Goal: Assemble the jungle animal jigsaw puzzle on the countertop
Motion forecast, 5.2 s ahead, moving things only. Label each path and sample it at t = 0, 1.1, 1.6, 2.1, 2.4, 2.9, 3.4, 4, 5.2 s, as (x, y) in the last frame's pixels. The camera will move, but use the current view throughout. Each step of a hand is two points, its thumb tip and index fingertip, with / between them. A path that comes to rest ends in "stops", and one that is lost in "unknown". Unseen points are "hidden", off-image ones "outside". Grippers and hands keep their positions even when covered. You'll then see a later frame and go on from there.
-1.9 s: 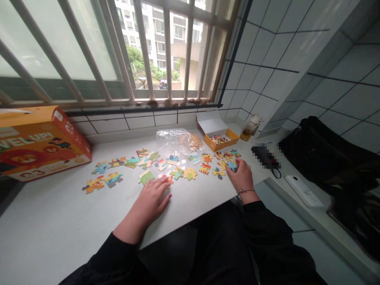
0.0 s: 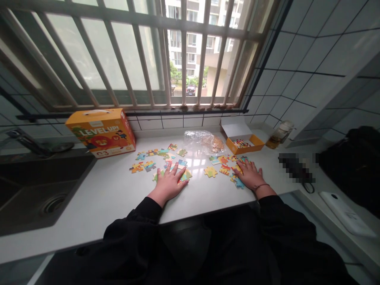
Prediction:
green puzzle piece: (157, 177) (138, 183) stops
blue puzzle piece with yellow edge: (240, 183) (207, 188) (207, 188) (207, 188) (207, 188) (207, 188) (207, 188) (207, 188) (210, 190)
pale yellow puzzle piece: hidden hidden hidden hidden hidden hidden hidden (176, 169) (166, 173)
left hand: (188, 180)/(186, 168) (167, 180)/(167, 172) (171, 179)/(171, 175) (211, 162)/(210, 161) (221, 160)/(220, 153) (214, 162)/(212, 155) (193, 162)/(190, 153) (178, 164)/(180, 158) (185, 202)/(187, 189)
right hand: (234, 168)/(238, 162) (217, 157)/(217, 156) (220, 148)/(223, 141) (219, 146)/(225, 129) (220, 140)/(227, 123) (220, 137)/(222, 128) (217, 162)/(218, 153) (200, 172)/(197, 162) (205, 195)/(208, 181)

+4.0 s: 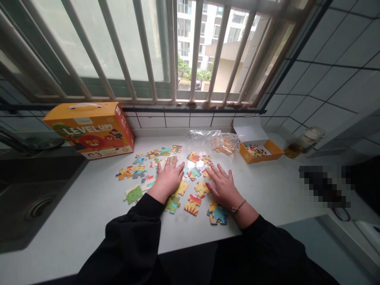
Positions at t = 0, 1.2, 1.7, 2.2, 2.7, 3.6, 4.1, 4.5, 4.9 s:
red lion face puzzle piece: (155, 194) (155, 194) (155, 194) (155, 194) (155, 194) (155, 194) (155, 194) (149, 198) (152, 205)
blue puzzle piece with yellow edge: (219, 215) (221, 212) (235, 212) (246, 197) stops
pale yellow puzzle piece: (181, 188) (166, 222) stops
green and yellow patterned puzzle piece: (173, 204) hidden hidden (176, 208) (170, 207) (167, 189) stops
left hand: (182, 172)/(183, 164) (188, 223)/(192, 205) (188, 223)/(189, 203) (177, 220)/(179, 212) (175, 221)/(176, 221) (149, 208)/(151, 197) (141, 209)/(146, 197) (148, 217)/(154, 207) (145, 211)/(147, 205)
right hand: (207, 183)/(204, 171) (214, 215)/(218, 197) (232, 213)/(236, 200) (221, 218)/(218, 209) (182, 229)/(179, 211) (183, 228)/(181, 211) stops

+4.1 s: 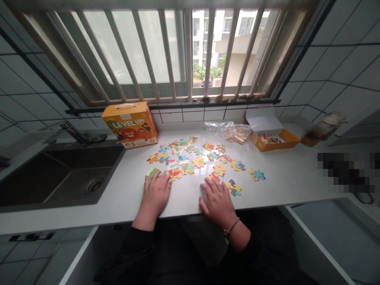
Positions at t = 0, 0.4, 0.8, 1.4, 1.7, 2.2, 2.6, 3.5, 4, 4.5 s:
red lion face puzzle piece: (175, 173) (174, 175) (177, 181) (185, 182) stops
left hand: (169, 182)/(171, 175) (174, 187)/(178, 181) (172, 184)/(173, 180) (178, 187)/(179, 188) (177, 187)/(180, 187) (177, 187)/(180, 187) (177, 186)/(180, 186) (177, 186)/(179, 186) (179, 187)/(179, 182) (180, 187)/(178, 186)

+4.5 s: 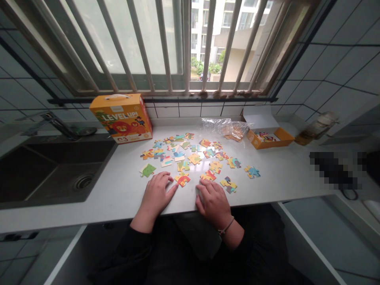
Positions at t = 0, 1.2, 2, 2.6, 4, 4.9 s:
red lion face puzzle piece: (182, 180) (185, 183) (183, 184) (245, 157) (257, 157) (257, 157)
green puzzle piece: (148, 170) (148, 170) (148, 170) (148, 170) (152, 170) (165, 175)
left hand: (175, 184)/(172, 183) (178, 187)/(177, 187) (176, 183)/(174, 186) (176, 183)/(176, 186) (149, 177)/(149, 173) (159, 181)/(162, 178)
right hand: (198, 196)/(196, 188) (198, 197)/(196, 188) (190, 198)/(185, 190) (245, 161)/(241, 160) (248, 173)/(251, 171) (249, 173)/(252, 171)

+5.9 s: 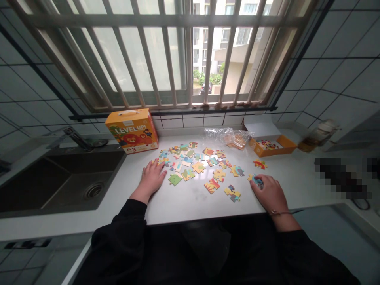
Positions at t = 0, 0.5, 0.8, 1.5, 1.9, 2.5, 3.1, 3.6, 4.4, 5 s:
orange and yellow puzzle piece: (154, 163) (154, 163) (155, 163) (168, 195) (191, 189) stops
yellow puzzle piece with dark patches: (174, 150) (174, 150) (174, 150) (174, 150) (174, 150) (174, 150) (175, 147) (173, 148) (181, 192) (177, 197)
left hand: (163, 171)/(163, 163) (156, 174)/(155, 167) (157, 166)/(154, 159) (168, 200)/(166, 193) (184, 183)/(183, 175) (164, 165)/(163, 160) (173, 151)/(173, 144) (174, 150)/(174, 147) (180, 188)/(181, 187) (176, 195)/(177, 189)

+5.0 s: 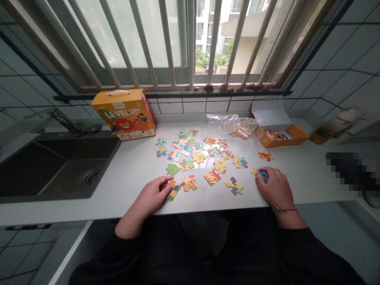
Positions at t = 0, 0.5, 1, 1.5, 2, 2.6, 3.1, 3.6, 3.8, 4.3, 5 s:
yellow puzzle piece with dark patches: (173, 189) (169, 186) (169, 184) (174, 184) (178, 185) (178, 184) (177, 181) stops
blue, gray and yellow puzzle piece: (161, 151) (161, 151) (161, 151) (161, 151) (161, 151) (161, 151) (161, 151) (161, 151) (161, 151) (159, 150) (158, 161)
left hand: (173, 187)/(174, 180) (172, 187)/(162, 188) (173, 187)/(165, 182) (176, 185)/(167, 188) (176, 185)/(171, 191) (177, 187)/(174, 188) (185, 197)/(189, 187) (172, 166)/(175, 165) (162, 156)/(161, 148) (160, 157)/(159, 148) (158, 169)/(156, 161)

